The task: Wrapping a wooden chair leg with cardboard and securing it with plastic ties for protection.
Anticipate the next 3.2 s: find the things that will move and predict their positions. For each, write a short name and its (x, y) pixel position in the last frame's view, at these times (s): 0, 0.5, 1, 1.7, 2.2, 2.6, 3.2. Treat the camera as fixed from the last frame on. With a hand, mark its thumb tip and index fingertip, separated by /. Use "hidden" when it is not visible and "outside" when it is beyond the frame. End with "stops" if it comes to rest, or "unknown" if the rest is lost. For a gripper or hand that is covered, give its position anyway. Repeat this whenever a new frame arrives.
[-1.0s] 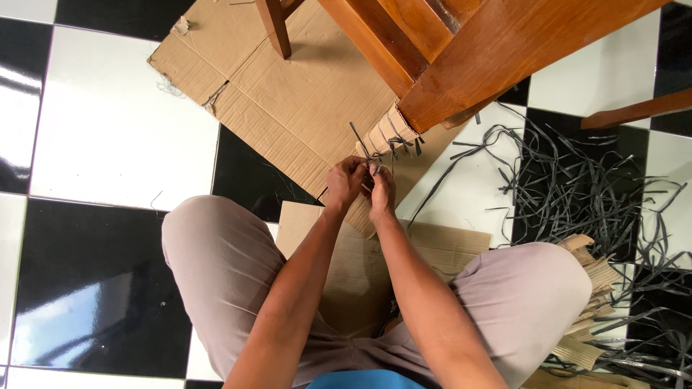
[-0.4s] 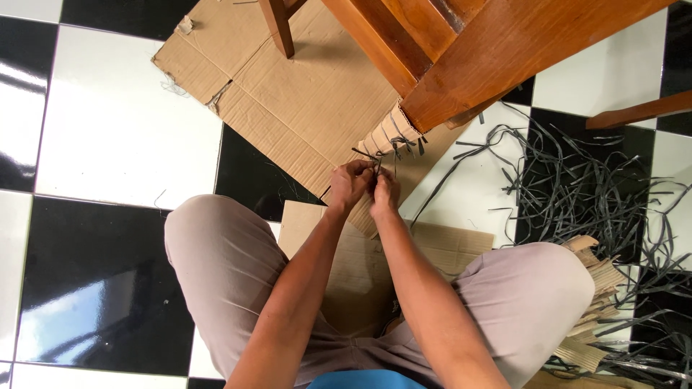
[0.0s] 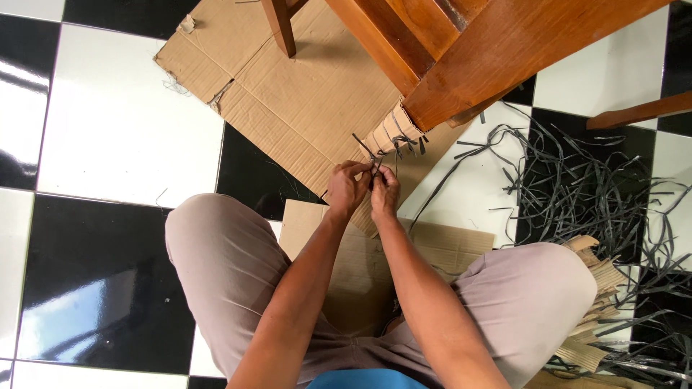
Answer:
left hand: (367, 175)/(372, 167) (366, 175)/(374, 168) (366, 172)/(370, 164) (365, 169)/(366, 165) (355, 160)/(356, 161) (357, 165)/(356, 168) (354, 157)/(357, 163)
right hand: (376, 170)/(372, 164) (375, 174)/(373, 168) (377, 175)/(372, 170) (375, 173)/(373, 168) (380, 169)/(384, 172) (371, 173)/(371, 177) (369, 176)/(368, 179)

